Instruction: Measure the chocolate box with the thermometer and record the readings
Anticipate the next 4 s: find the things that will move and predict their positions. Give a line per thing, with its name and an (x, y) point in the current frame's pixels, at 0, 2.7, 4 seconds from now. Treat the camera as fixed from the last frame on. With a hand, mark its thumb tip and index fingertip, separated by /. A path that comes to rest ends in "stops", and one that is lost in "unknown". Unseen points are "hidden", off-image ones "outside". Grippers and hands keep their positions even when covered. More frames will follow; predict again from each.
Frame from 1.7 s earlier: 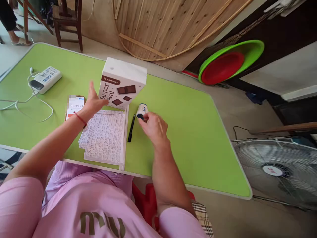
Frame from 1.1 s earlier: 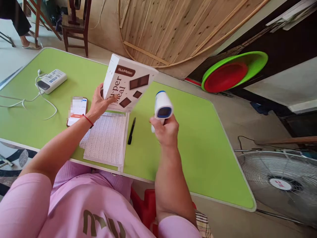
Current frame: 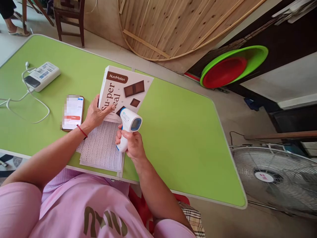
white chocolate box (Super Meal): (124, 95) (122, 86) (122, 86)
white infrared thermometer: (128, 126) (149, 123) (150, 125)
black pen: (131, 132) (131, 132) (153, 136)
left hand: (115, 105)/(108, 99) (102, 98)/(95, 85) (111, 147)/(111, 125)
right hand: (120, 131)/(119, 128) (147, 129)/(153, 125) (146, 126)/(149, 126)

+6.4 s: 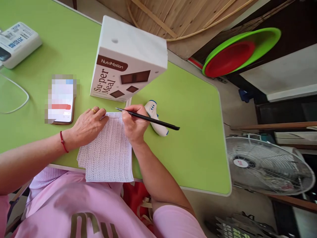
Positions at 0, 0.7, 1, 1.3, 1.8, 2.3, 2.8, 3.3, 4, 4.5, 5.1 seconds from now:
black pen: (149, 119) (136, 117) (135, 117) (135, 117) (135, 116) (137, 116) (137, 116) (136, 117) (145, 118) (137, 117) (138, 117)
right hand: (122, 112)/(123, 113) (115, 111)/(117, 117) (115, 112)/(117, 117) (115, 112)/(116, 117) (114, 111)/(116, 117) (116, 112)/(117, 117) stops

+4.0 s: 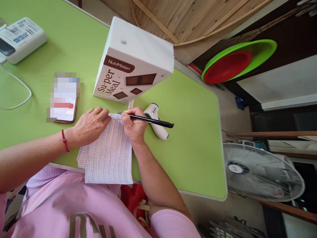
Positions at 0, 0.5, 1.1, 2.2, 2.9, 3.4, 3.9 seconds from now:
black pen: (146, 120) (139, 118) (139, 118) (146, 120) (120, 123) (118, 122) (133, 112)
left hand: (103, 122)/(105, 122) (103, 121)/(107, 121) (103, 121)/(106, 121) (104, 122)/(106, 121) (100, 116)/(104, 117) (98, 112)/(103, 112) (98, 112)/(103, 112)
right hand: (122, 112)/(123, 117) (120, 112)/(120, 117) (120, 113)/(121, 118) (125, 111)/(126, 111) (133, 115)/(126, 112) (131, 122)/(125, 123) (139, 119)/(135, 118)

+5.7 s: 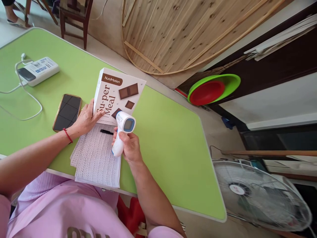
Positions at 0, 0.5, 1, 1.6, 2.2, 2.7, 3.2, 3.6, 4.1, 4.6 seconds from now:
white chocolate box (Super Meal): (117, 97) hidden hidden (118, 96) (121, 96) (122, 96) (123, 95) stops
white infrared thermometer: (122, 130) (123, 129) (124, 129) (125, 128) (146, 131) (149, 132) stops
black pen: (106, 132) (106, 132) (106, 132) (106, 132) (106, 132) (106, 132) (106, 132) (116, 134) (156, 136) (131, 133)
right hand: (116, 131)/(114, 130) (117, 131)/(114, 130) (117, 132)/(115, 129) (119, 131)/(120, 132) (147, 138)/(147, 130) (125, 127)/(131, 118) (122, 122)/(126, 119) (122, 135)/(120, 132) (135, 128)/(138, 130) (117, 128)/(119, 132)

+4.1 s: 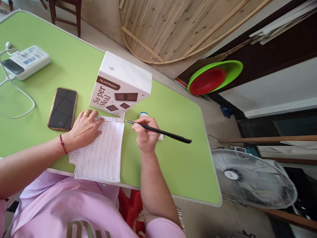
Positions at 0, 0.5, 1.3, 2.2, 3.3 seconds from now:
black pen: (159, 132) (131, 129) stops
left hand: (100, 128)/(102, 123) (102, 137)/(104, 129) stops
right hand: (135, 122)/(137, 124) (116, 123)/(118, 127) stops

